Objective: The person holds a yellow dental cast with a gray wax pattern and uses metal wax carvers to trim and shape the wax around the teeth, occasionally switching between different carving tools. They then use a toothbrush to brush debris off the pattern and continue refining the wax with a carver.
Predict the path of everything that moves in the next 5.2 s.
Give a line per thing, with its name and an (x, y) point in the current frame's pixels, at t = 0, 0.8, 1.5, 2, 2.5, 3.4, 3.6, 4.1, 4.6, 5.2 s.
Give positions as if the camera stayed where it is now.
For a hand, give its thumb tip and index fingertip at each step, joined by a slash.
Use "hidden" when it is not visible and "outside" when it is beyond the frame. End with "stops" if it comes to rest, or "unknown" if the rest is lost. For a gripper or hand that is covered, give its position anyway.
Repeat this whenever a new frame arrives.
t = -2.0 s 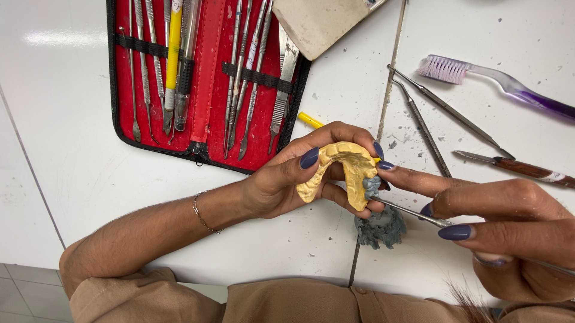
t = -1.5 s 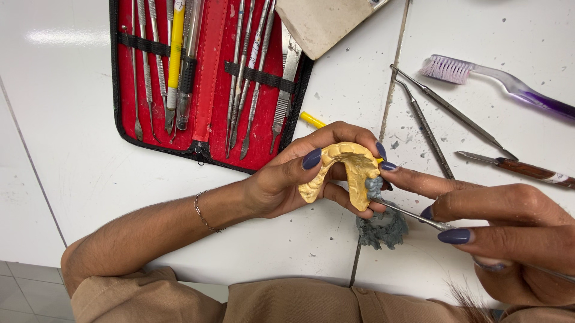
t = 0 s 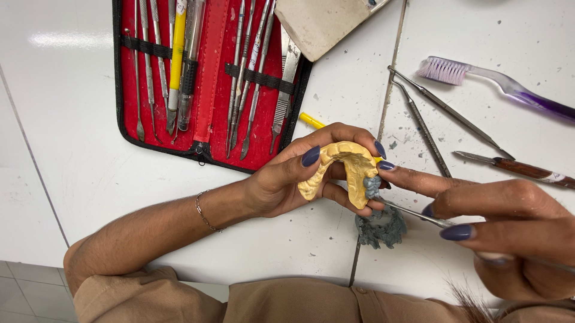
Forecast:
yellow dental cast with gray wax: (345, 162) (353, 166) (353, 174) (351, 177) (347, 179) (368, 195) (366, 194) (357, 202) (353, 208) (354, 212)
thin double-ended metal carver: (467, 231) (541, 182) (430, 147) (406, 143) (406, 150) stops
yellow-handled carving knife: (378, 161) (378, 161) (378, 161) (378, 161) (448, 117) outside (545, 263) (512, 280) (493, 267) (462, 275)
left hand: (315, 153)/(365, 146) (321, 171)/(373, 143) (324, 183)/(373, 152) (335, 212)/(372, 136) (329, 218)/(363, 147) (355, 232)/(389, 155) (355, 231)/(386, 157) (351, 235)/(382, 170) (345, 244)/(379, 177) (348, 249)/(382, 178)
right hand: (455, 240)/(461, 223) (511, 173)/(509, 151) (418, 134)/(408, 123) (388, 166)/(389, 136) (448, 124)/(458, 106) (476, 180)/(477, 164) (459, 198)/(470, 182) (439, 226)/(462, 213) (431, 234)/(455, 222) (402, 247)/(425, 237)

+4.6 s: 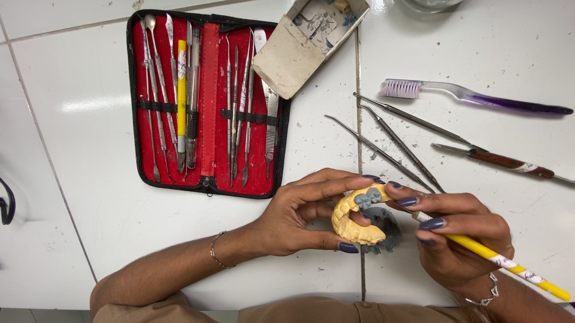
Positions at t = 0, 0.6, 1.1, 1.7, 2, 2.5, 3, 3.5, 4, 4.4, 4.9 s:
yellow dental cast with gray wax: (348, 214) (349, 218) (349, 219) (341, 210) (331, 184) (335, 187) (339, 191) stops
yellow-handled carving knife: (476, 249) (453, 260) (439, 272) (447, 262) (445, 268) (457, 240) (446, 257) (443, 258) (442, 261) stops
left hand: (345, 249)/(367, 182) (349, 253)/(370, 183) (351, 253)/(369, 186) (339, 245)/(358, 181) (297, 175)/(359, 177) (304, 173)/(363, 178) (311, 191)/(359, 184) (313, 197)/(359, 184) (314, 198)/(359, 185) (314, 198)/(358, 187) (320, 200)/(357, 190)
right hand: (425, 230)/(444, 215) (402, 247)/(420, 233) (386, 257)/(408, 243) (396, 251)/(421, 236) (394, 253)/(420, 239) (399, 239)/(409, 227) (393, 241)/(405, 230) (389, 239)/(405, 228) (388, 247)/(404, 234) (395, 247)/(409, 234) (389, 244)/(404, 234)

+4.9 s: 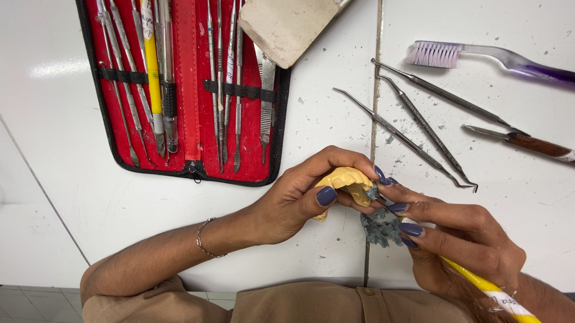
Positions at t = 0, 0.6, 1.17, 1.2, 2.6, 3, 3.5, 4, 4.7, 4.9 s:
yellow dental cast with gray wax: (347, 182) (346, 183) (341, 171) (341, 171) (347, 180) (347, 182) (347, 184) (345, 183) (344, 177) (340, 168)
yellow-handled carving knife: (462, 268) (461, 271) (543, 230) (550, 228) (472, 265) (472, 266) (472, 268) (470, 267) (483, 264) (508, 254)
left hand: (322, 193)/(365, 176) (319, 187)/(365, 176) (311, 150)/(374, 159) (310, 149)/(374, 159) (315, 184)/(365, 171) (315, 190)/(364, 177) (320, 195)/(365, 182) (318, 193)/(363, 182) (314, 173)/(363, 168) (306, 147)/(366, 161)
right hand: (397, 236)/(417, 228) (399, 244)/(410, 231) (536, 245)/(493, 195) (538, 246)/(495, 195) (397, 235)/(410, 228) (397, 234)/(412, 227) (396, 242)/(409, 230) (399, 244)/(409, 229) (411, 234)/(430, 227) (447, 247)/(481, 224)

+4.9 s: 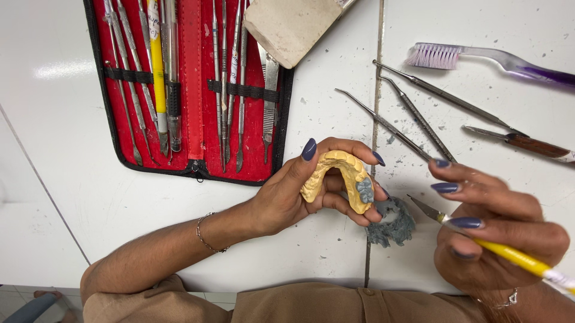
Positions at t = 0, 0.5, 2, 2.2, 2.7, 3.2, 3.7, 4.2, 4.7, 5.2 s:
yellow dental cast with gray wax: (341, 168) (335, 169) (338, 182) (340, 182) (339, 182) (340, 182) (338, 182) (339, 182) (338, 181) (333, 168)
yellow-handled carving knife: (508, 253) (448, 161) (455, 260) (453, 262) (454, 264) (454, 266) (453, 269) (453, 269) (454, 268) (463, 157)
left hand: (307, 147)/(367, 161) (302, 150)/(362, 164) (314, 173)/(354, 179) (315, 173)/(356, 178) (315, 173)/(356, 177) (315, 174)/(356, 178) (314, 173)/(355, 177) (315, 173)/(355, 178) (312, 167)/(354, 177) (305, 148)/(353, 159)
right hand: (448, 246)/(481, 223) (414, 184)/(435, 180) (395, 237)/(391, 225) (397, 239)/(390, 225) (398, 242)/(393, 231) (397, 243)/(392, 236) (395, 244)/(393, 240) (392, 244)/(400, 240) (395, 244)/(398, 242) (454, 158)/(470, 153)

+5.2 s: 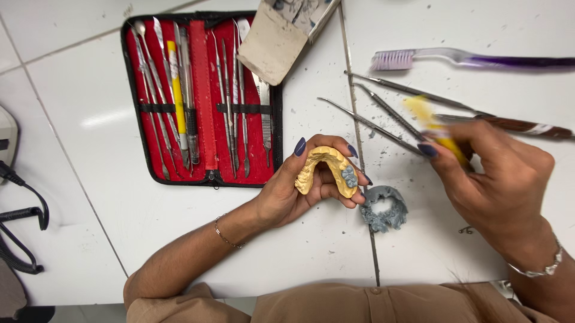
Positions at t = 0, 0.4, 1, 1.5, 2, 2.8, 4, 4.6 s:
yellow dental cast with gray wax: (328, 162) (338, 140) (334, 121) (328, 112) (332, 110) (336, 110) (351, 141) (351, 135)
yellow-handled carving knife: (445, 139) (420, 60) stops
purple toothbrush: (470, 59) (485, 44) outside (436, 110) (469, 104) (450, 109) (476, 128) (469, 135)
left hand: (300, 147)/(346, 154) (311, 123)/(360, 122) (309, 103)/(352, 102) (313, 99)/(355, 86) (315, 100)/(354, 85) (318, 99)/(359, 83) (325, 94)/(377, 132) (325, 94)/(380, 122)
right hand: (438, 141)/(452, 136) (516, 70)/(511, 44) outside (469, 118)/(456, 102) (506, 122)/(494, 100) (501, 128)/(490, 100) (517, 101)/(514, 124) (522, 106)/(525, 122)

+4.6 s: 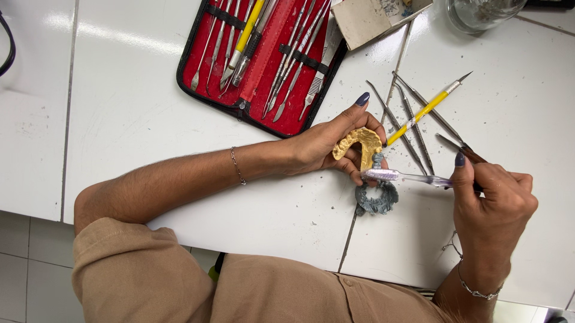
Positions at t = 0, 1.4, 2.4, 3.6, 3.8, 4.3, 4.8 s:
yellow dental cast with gray wax: (362, 143) (352, 142) (333, 141) (354, 133) (354, 131) (358, 137) (359, 140)
yellow-handled carving knife: (429, 109) (430, 113) (562, 176) (483, 148) (474, 161) (454, 176) (442, 198)
purple toothbrush: (429, 179) (478, 161) stops
left hand: (361, 102)/(384, 142) (345, 120)/(369, 133) (322, 124)/(352, 135) (337, 109)/(375, 120) (338, 109)/(376, 118) (343, 124)/(370, 124) (342, 130)/(366, 135)
right hand: (471, 169)/(466, 182) (424, 124)/(416, 114) (494, 168)/(496, 148) (415, 149)/(432, 136) (406, 164)/(420, 152) (397, 193)/(415, 179) (390, 211)/(395, 206)

